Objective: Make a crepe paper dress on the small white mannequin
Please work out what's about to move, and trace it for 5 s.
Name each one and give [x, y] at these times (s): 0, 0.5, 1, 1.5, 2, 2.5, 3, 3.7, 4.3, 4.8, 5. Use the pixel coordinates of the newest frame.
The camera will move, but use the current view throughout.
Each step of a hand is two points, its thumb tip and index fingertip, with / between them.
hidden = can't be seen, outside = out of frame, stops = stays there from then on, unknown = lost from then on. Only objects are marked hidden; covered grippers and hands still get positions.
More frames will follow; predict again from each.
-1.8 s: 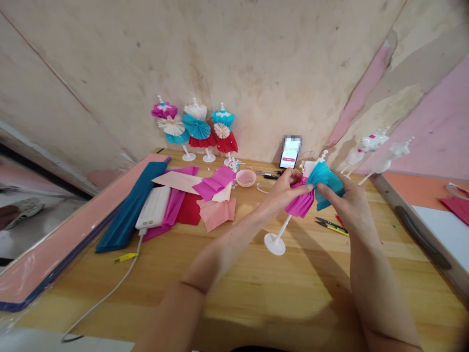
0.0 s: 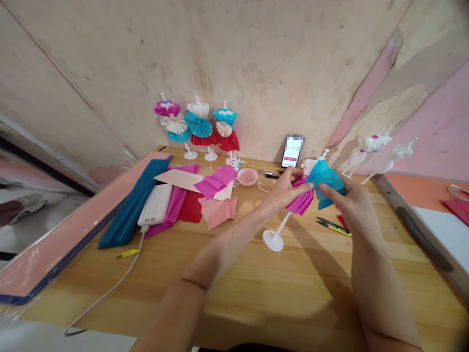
small white mannequin with magenta paper skirt: [299, 199] [300, 200] [300, 199] [302, 198] [303, 202] [301, 197] [304, 191] [308, 190] [308, 191] [303, 196] [302, 200]
pleated turquoise crepe paper piece: [325, 182] [326, 182] [327, 184] [328, 187] [331, 199] [328, 188] [327, 198] [327, 191] [332, 181] [330, 180] [327, 182]
left hand: [314, 184]/[305, 178] [317, 185]/[306, 178] [320, 188]/[308, 178] [316, 186]/[308, 178] [319, 197]/[312, 186] [317, 190]/[312, 178] [317, 193]/[313, 180] [318, 196]/[318, 170] [320, 193]/[322, 180] [316, 181]/[310, 179] [316, 183]/[306, 182]

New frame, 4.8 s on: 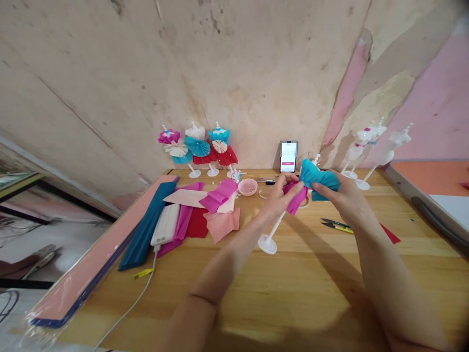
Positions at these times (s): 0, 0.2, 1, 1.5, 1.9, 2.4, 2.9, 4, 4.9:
left hand: [304, 184]/[300, 182] [304, 185]/[296, 185] [303, 184]/[295, 183] [304, 185]/[296, 184] [307, 189]/[297, 184] [305, 186]/[295, 182] [302, 183]/[289, 182] [305, 186]/[293, 182] [303, 187]/[293, 180]

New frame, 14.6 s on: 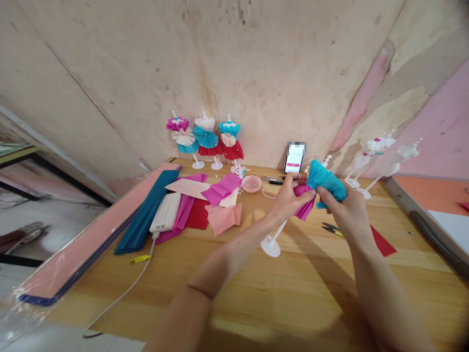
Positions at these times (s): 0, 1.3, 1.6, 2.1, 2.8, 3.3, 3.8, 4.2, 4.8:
left hand: [319, 190]/[306, 180] [314, 189]/[306, 183] [315, 189]/[306, 184] [315, 190]/[308, 184] [318, 191]/[306, 183] [314, 197]/[311, 183] [320, 194]/[317, 182] [315, 190]/[318, 186] [310, 187]/[308, 181]
right hand: [319, 188]/[322, 192] [321, 189]/[325, 193] [321, 188]/[326, 197] [321, 187]/[326, 193] [320, 187]/[325, 193] [318, 194]/[323, 197] [324, 190]/[332, 197] [322, 186]/[323, 189] [314, 188]/[318, 191]

